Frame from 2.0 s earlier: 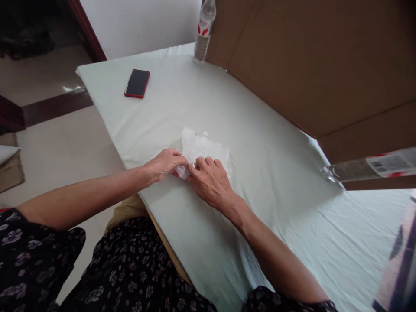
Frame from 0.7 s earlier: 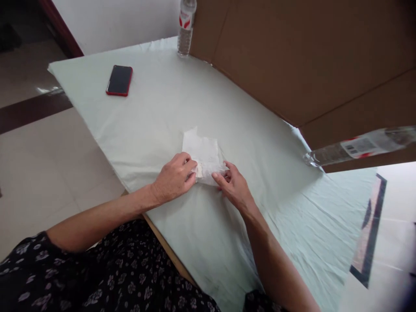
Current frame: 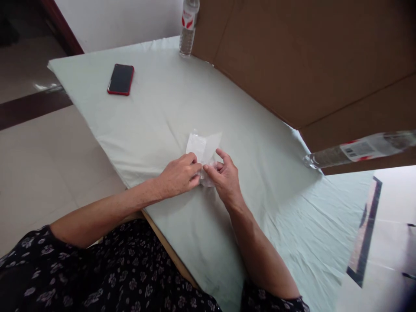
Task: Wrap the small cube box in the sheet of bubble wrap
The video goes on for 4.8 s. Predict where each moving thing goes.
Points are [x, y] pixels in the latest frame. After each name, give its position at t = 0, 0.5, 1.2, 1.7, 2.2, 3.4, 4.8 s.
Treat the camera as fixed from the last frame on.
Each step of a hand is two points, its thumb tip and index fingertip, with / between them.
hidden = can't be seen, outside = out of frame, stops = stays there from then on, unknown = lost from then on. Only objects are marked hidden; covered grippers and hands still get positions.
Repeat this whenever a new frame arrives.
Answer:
sheet of bubble wrap: [203, 154] [198, 156] [197, 156] [197, 156] [197, 156] [194, 179] [197, 165]
small cream cube box with red logo: hidden hidden hidden hidden hidden [194, 180] [196, 168]
left hand: [195, 174]/[198, 172] [193, 174]/[195, 163] [195, 172]/[197, 164] [195, 171]/[200, 165] [196, 170]/[204, 164] [182, 181]/[193, 172] [197, 172]/[195, 146]
right hand: [204, 164]/[213, 149] [204, 178]/[205, 153] [207, 162]/[201, 159] [205, 153]/[203, 150] [195, 147]/[201, 149] [194, 194]/[191, 176] [202, 169]/[200, 157]

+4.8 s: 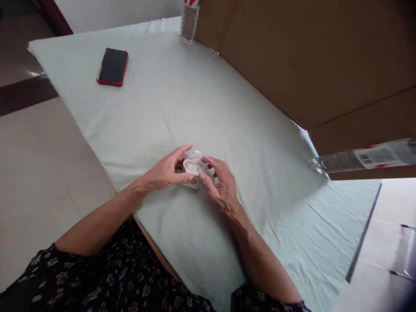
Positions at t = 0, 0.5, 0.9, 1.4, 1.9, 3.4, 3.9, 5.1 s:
sheet of bubble wrap: [194, 168] [195, 170] [196, 168] [195, 170] [193, 174] [194, 173] [201, 164] [203, 165]
small cream cube box with red logo: [193, 172] [193, 176] [194, 173] [193, 176] [194, 176] [193, 173] [203, 164] [204, 164]
left hand: [194, 177]/[194, 146] [195, 174]/[194, 146] [195, 174]/[194, 147] [194, 172]/[193, 149] [194, 171]/[195, 148] [191, 170]/[192, 150] [180, 164]/[182, 144] [117, 163]/[102, 148]
right hand: [200, 173]/[199, 159] [204, 168]/[206, 155] [192, 179]/[200, 150] [192, 178]/[200, 153] [199, 153]/[200, 149] [191, 190]/[201, 152] [197, 172]/[206, 146] [231, 168]/[236, 154]

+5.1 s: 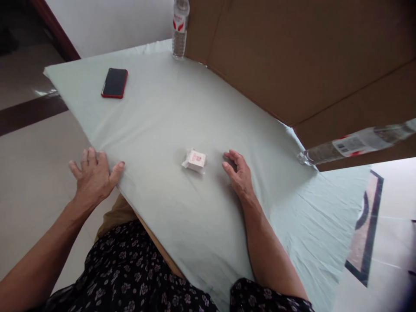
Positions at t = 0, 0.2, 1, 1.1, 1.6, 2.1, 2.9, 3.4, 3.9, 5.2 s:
sheet of bubble wrap: [195, 161] [195, 161] [195, 161] [195, 161] [197, 159] [195, 156] [193, 160] [187, 158] [191, 147] [182, 153]
small cream cube box with red logo: [196, 161] [196, 161] [196, 161] [196, 161] [196, 159] [195, 159] [184, 173] [184, 169] [188, 163] [187, 154]
left hand: [119, 163]/[106, 151] [149, 151]/[145, 134] [173, 154]/[172, 140] [193, 162]/[192, 141] [194, 167]/[199, 142] [189, 168]/[199, 136] [192, 154]/[192, 153] [183, 144]/[188, 141] [188, 153]/[182, 141] [174, 167]/[180, 147]
right hand: [222, 163]/[227, 151] [226, 159]/[228, 152] [212, 156]/[212, 149] [204, 157]/[203, 151] [199, 156]/[198, 156] [202, 146]/[199, 151] [217, 123]/[213, 130] [186, 152]/[197, 156] [202, 136]/[204, 145] [201, 180]/[195, 173]

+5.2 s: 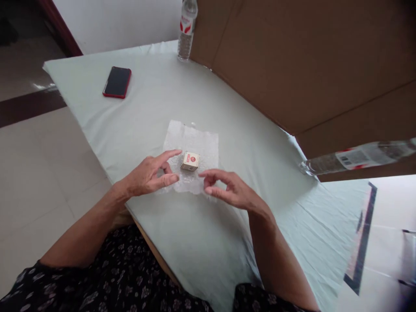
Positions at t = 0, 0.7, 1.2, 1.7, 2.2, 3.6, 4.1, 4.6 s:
small cream cube box with red logo: [190, 161] [224, 163] [251, 172] [245, 175] [204, 163] [190, 165] [190, 171] [188, 176]
left hand: [177, 175]/[183, 153] [184, 188]/[181, 155] [184, 181]/[182, 155] [175, 182]/[177, 156] [172, 183]/[172, 157] [181, 165]/[182, 163] [187, 165]/[184, 168] [185, 170]/[184, 171]
right hand: [205, 189]/[198, 180] [218, 169]/[224, 156] [224, 179]/[225, 167] [237, 180]/[246, 168] [205, 170]/[210, 154] [198, 170]/[198, 167] [195, 169]/[201, 173] [193, 172]/[198, 175]

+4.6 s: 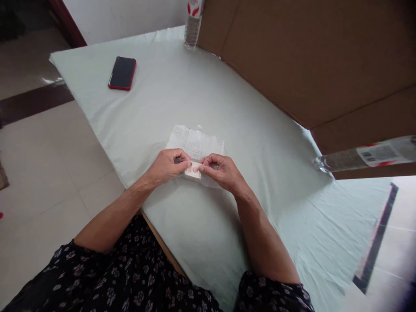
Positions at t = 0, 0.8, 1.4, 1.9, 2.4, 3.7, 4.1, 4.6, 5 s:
sheet of bubble wrap: [196, 153] [194, 151] [191, 151] [194, 149] [200, 149] [207, 158] [203, 154] [199, 150] [199, 154]
small cream cube box with red logo: [193, 171] [187, 167] hidden hidden hidden [202, 173] hidden hidden hidden
left hand: [191, 164]/[189, 165] [185, 161]/[182, 155] [164, 167]/[157, 157] [178, 164]/[172, 167] [184, 163]/[181, 163] [193, 172]/[195, 172] [192, 172]/[197, 172] [194, 172]/[196, 161] [192, 172]/[197, 165]
right hand: [198, 167]/[204, 170] [197, 174]/[186, 175] [196, 174]/[185, 172] [195, 173]/[188, 175] [196, 172]/[188, 166] [207, 169]/[221, 151] [201, 165]/[215, 146] [201, 176]/[203, 148] [211, 155]/[217, 148]

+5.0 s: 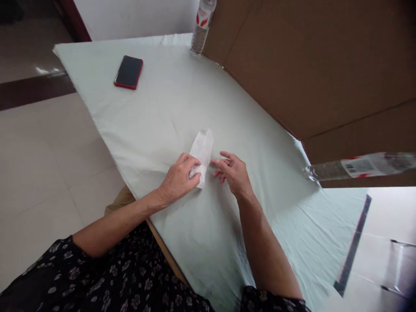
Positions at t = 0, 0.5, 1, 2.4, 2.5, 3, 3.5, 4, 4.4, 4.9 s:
sheet of bubble wrap: [202, 157] [201, 156] [200, 172] [196, 176] [197, 177] [199, 173] [198, 173] [196, 171] stops
left hand: [194, 174]/[199, 168] [196, 172]/[204, 170] [196, 174]/[197, 153] [195, 182]/[193, 171] [196, 182]/[195, 172] [200, 175]/[195, 166] [197, 178]/[197, 148] [197, 178]/[199, 148] [197, 175]/[196, 148] [194, 166]/[197, 148]
right hand: [213, 159]/[218, 152] [199, 152]/[205, 154] [203, 171]/[197, 170] [205, 170]/[203, 179] [205, 169]/[203, 179] [198, 178]/[199, 169] [199, 174]/[197, 168] [202, 170]/[199, 167] [200, 155]/[199, 159] [198, 166]/[192, 166]

